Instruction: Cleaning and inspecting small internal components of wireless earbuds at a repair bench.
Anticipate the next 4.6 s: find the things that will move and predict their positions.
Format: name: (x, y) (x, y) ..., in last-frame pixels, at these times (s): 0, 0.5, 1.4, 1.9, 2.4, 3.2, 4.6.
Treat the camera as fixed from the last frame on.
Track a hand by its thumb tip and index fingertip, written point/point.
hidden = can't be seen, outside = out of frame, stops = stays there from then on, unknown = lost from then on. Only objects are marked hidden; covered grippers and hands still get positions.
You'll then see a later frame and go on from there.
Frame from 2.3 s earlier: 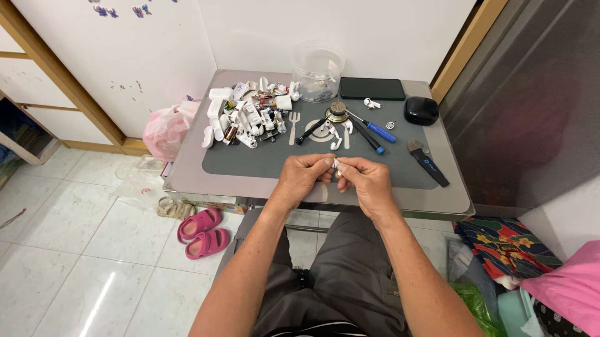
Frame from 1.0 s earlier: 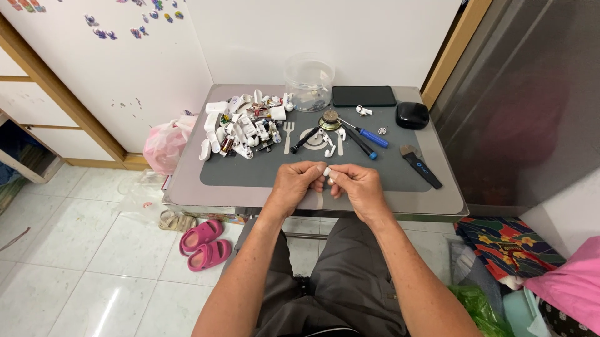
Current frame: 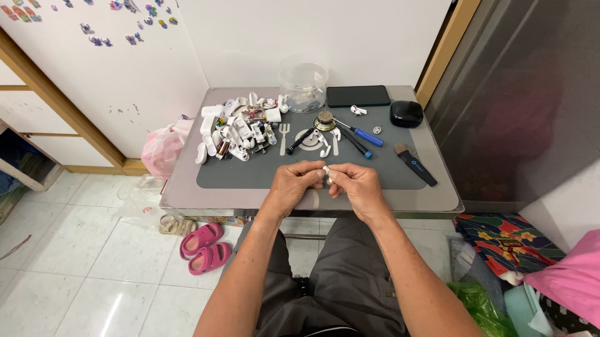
white wireless earbud: (327, 172) (327, 173) (327, 172) (326, 171) (326, 169) (325, 168) (321, 161)
left hand: (324, 172)/(324, 162) (322, 171)/(322, 160) (323, 170)/(325, 162) (320, 169)/(322, 161) (322, 168)/(323, 159) (321, 167)/(323, 160) (314, 163)/(316, 156)

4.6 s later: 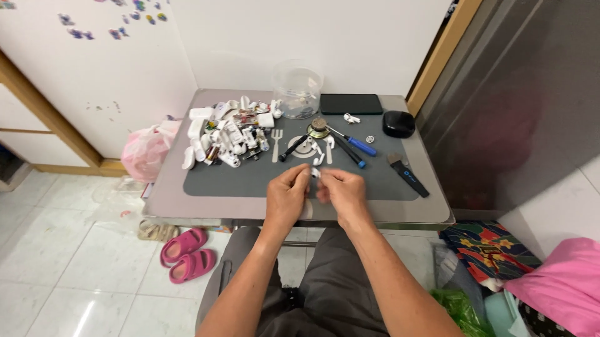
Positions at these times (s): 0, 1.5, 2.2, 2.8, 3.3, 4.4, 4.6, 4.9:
white wireless earbud: (315, 173) (295, 150) stops
white wireless earbud: (352, 120) (404, 163) (369, 160) (326, 164) (326, 161) (323, 166) stops
small round earbud cap: (370, 139) (370, 139) (346, 155) (322, 171) (321, 161) hidden hidden hidden
left hand: (307, 173)/(309, 166) (370, 143)/(365, 152) (335, 124)/(336, 129) (329, 178)/(325, 169) (323, 169)/(319, 158) (315, 165)/(314, 156) stops
right hand: (323, 178)/(320, 172) (401, 172)/(402, 167) (369, 166)/(375, 158) (329, 167)/(329, 158) (330, 166)/(330, 157) (324, 170)/(326, 160) stops

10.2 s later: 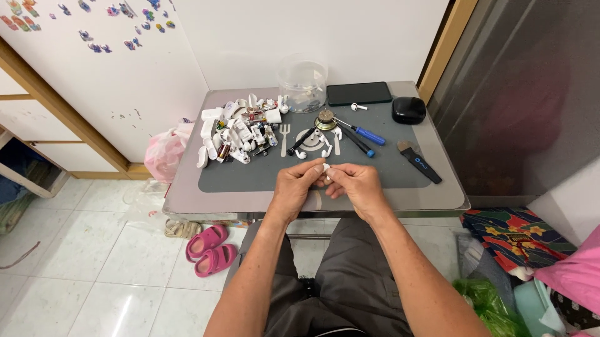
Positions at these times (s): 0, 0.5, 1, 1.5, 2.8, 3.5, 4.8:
left hand: (321, 168)/(322, 158) (322, 168)/(322, 161) (323, 165)/(324, 169) (322, 165)/(325, 167) (332, 158)/(334, 156) (326, 160)/(328, 169) (320, 159)/(324, 172)
right hand: (329, 171)/(327, 167) (331, 171)/(328, 169) (330, 172)/(325, 171) (329, 174)/(326, 171) (340, 162)/(338, 166) (331, 170)/(326, 173) (329, 168)/(325, 168)

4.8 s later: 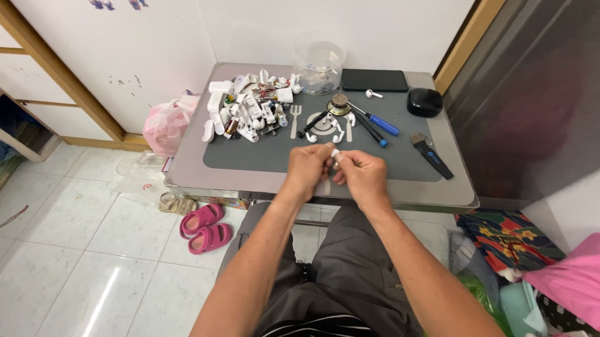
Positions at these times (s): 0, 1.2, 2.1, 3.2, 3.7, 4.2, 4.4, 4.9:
left hand: (332, 147)/(335, 160) (335, 144)/(339, 153) (333, 146)/(337, 150) (334, 148)/(337, 152) (334, 148)/(337, 154) (337, 147)/(339, 149) (336, 147)/(337, 145) (335, 147)/(335, 155)

